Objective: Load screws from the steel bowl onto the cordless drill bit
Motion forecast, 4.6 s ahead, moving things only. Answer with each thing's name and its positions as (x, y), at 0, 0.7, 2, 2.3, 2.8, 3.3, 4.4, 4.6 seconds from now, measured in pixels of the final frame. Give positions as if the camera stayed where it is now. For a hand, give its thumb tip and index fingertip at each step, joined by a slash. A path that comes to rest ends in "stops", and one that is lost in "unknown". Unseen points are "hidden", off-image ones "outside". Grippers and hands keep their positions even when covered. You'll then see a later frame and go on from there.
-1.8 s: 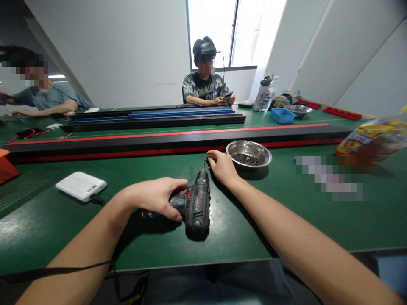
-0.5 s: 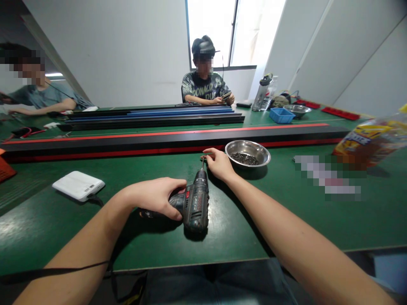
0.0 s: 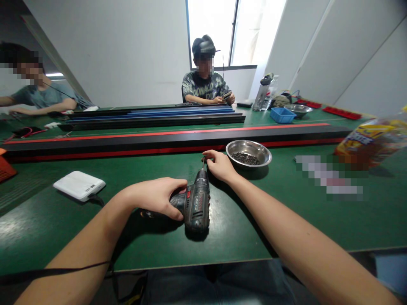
black and red cordless drill: (196, 203) (197, 201) (197, 183) (197, 183) (198, 183) (199, 188) (200, 192) (200, 192)
left hand: (182, 219)/(185, 198) (182, 217)/(183, 198) (185, 194)/(183, 182) (186, 194)/(183, 183) (187, 194)/(182, 184) (186, 200)/(182, 188) (188, 204)/(183, 192) (187, 204)/(183, 192)
right hand: (209, 161)/(202, 155) (209, 159)/(204, 154) (203, 161)/(199, 160) (204, 161)/(199, 160) (204, 160)/(199, 160) (221, 146)/(223, 142) (228, 148)/(237, 158) (229, 147)/(235, 156)

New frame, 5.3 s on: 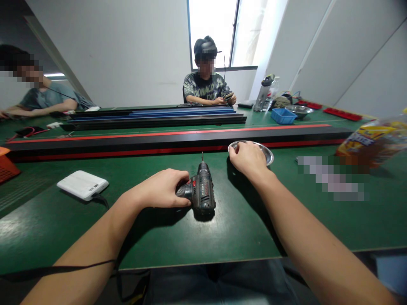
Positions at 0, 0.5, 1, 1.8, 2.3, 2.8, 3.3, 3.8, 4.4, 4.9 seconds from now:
black and red cordless drill: (202, 191) (201, 191) (202, 191) (202, 191) (202, 190) (202, 190) (199, 201) stops
small dark screw: hidden hidden hidden (230, 144) (208, 159) (207, 162) (209, 158) stops
left hand: (189, 202)/(186, 190) (189, 203)/(185, 190) (189, 203)/(186, 190) (189, 203)/(186, 190) (190, 203)/(185, 190) (189, 203)/(185, 190) (184, 213)/(185, 197) stops
right hand: (231, 147)/(237, 151) (231, 148)/(236, 152) (235, 148)/(236, 151) (234, 149)/(228, 145) (209, 155)/(210, 155) (208, 154)/(210, 156) (216, 149)/(215, 152) stops

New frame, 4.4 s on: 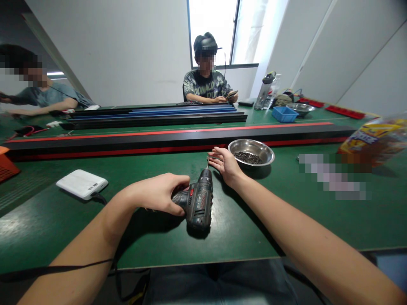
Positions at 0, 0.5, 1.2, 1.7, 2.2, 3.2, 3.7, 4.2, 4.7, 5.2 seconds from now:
black and red cordless drill: (198, 201) (199, 201) (199, 201) (199, 200) (201, 188) (200, 181) (201, 184) stops
left hand: (184, 214)/(186, 197) (184, 214)/(185, 197) (184, 214)/(186, 197) (184, 214)/(186, 196) (189, 200)/(185, 186) (190, 193)/(183, 183) (189, 196)/(183, 185) stops
right hand: (215, 148)/(215, 151) (216, 148)/(216, 150) (215, 147)/(214, 149) (210, 150)/(207, 155) (207, 153)/(208, 151) (203, 159)/(200, 158) (222, 143)/(223, 140) (243, 146)/(245, 151) (237, 152)/(238, 159) (244, 149)/(240, 145)

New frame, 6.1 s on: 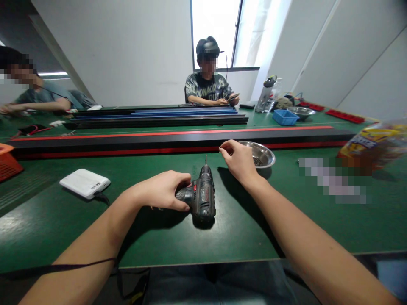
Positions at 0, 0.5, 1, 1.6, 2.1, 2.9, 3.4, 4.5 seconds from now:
black and red cordless drill: (202, 196) (200, 203) stops
small dark screw: (219, 148) (209, 156) (208, 159) stops
left hand: (188, 209)/(186, 194) (185, 220)/(189, 198) stops
right hand: (221, 150)/(219, 149) (210, 158)/(208, 158) (209, 159)/(208, 158) (207, 157)/(207, 158) (211, 146)/(207, 156) (210, 148)/(204, 159) stops

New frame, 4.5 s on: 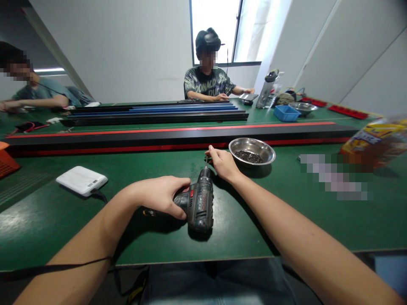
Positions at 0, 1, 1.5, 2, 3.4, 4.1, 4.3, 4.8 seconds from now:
black and red cordless drill: (200, 202) (202, 189) (201, 181) (201, 180) (202, 190) stops
left hand: (185, 219)/(188, 197) (190, 203)/(184, 188) (189, 192)/(186, 180) (190, 191)/(184, 180) (191, 204)/(183, 189) stops
right hand: (209, 146)/(204, 157) (209, 148)/(205, 156) (205, 153)/(202, 159) (204, 156)/(201, 158) (232, 144)/(241, 148) (227, 148)/(237, 159) (229, 145)/(239, 155) (231, 144)/(237, 147)

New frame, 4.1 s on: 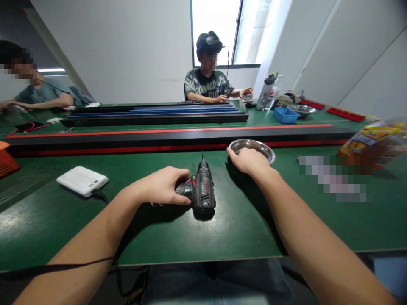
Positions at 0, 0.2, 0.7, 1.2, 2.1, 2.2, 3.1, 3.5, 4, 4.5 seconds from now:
black and red cordless drill: (202, 190) (202, 190) (202, 190) (202, 190) (202, 190) (202, 191) (201, 205) stops
small dark screw: hidden hidden hidden hidden (230, 140) (223, 142) (209, 158) stops
left hand: (191, 203)/(184, 189) (191, 203)/(184, 189) (191, 203)/(184, 189) (190, 203)/(185, 188) (190, 203)/(185, 188) (189, 205)/(185, 190) (186, 222)/(191, 197) stops
right hand: (227, 148)/(237, 160) (229, 146)/(238, 156) (231, 145)/(237, 148) (237, 146)/(235, 146) (232, 141)/(230, 135) (225, 143)/(224, 138) (210, 156)/(206, 154) stops

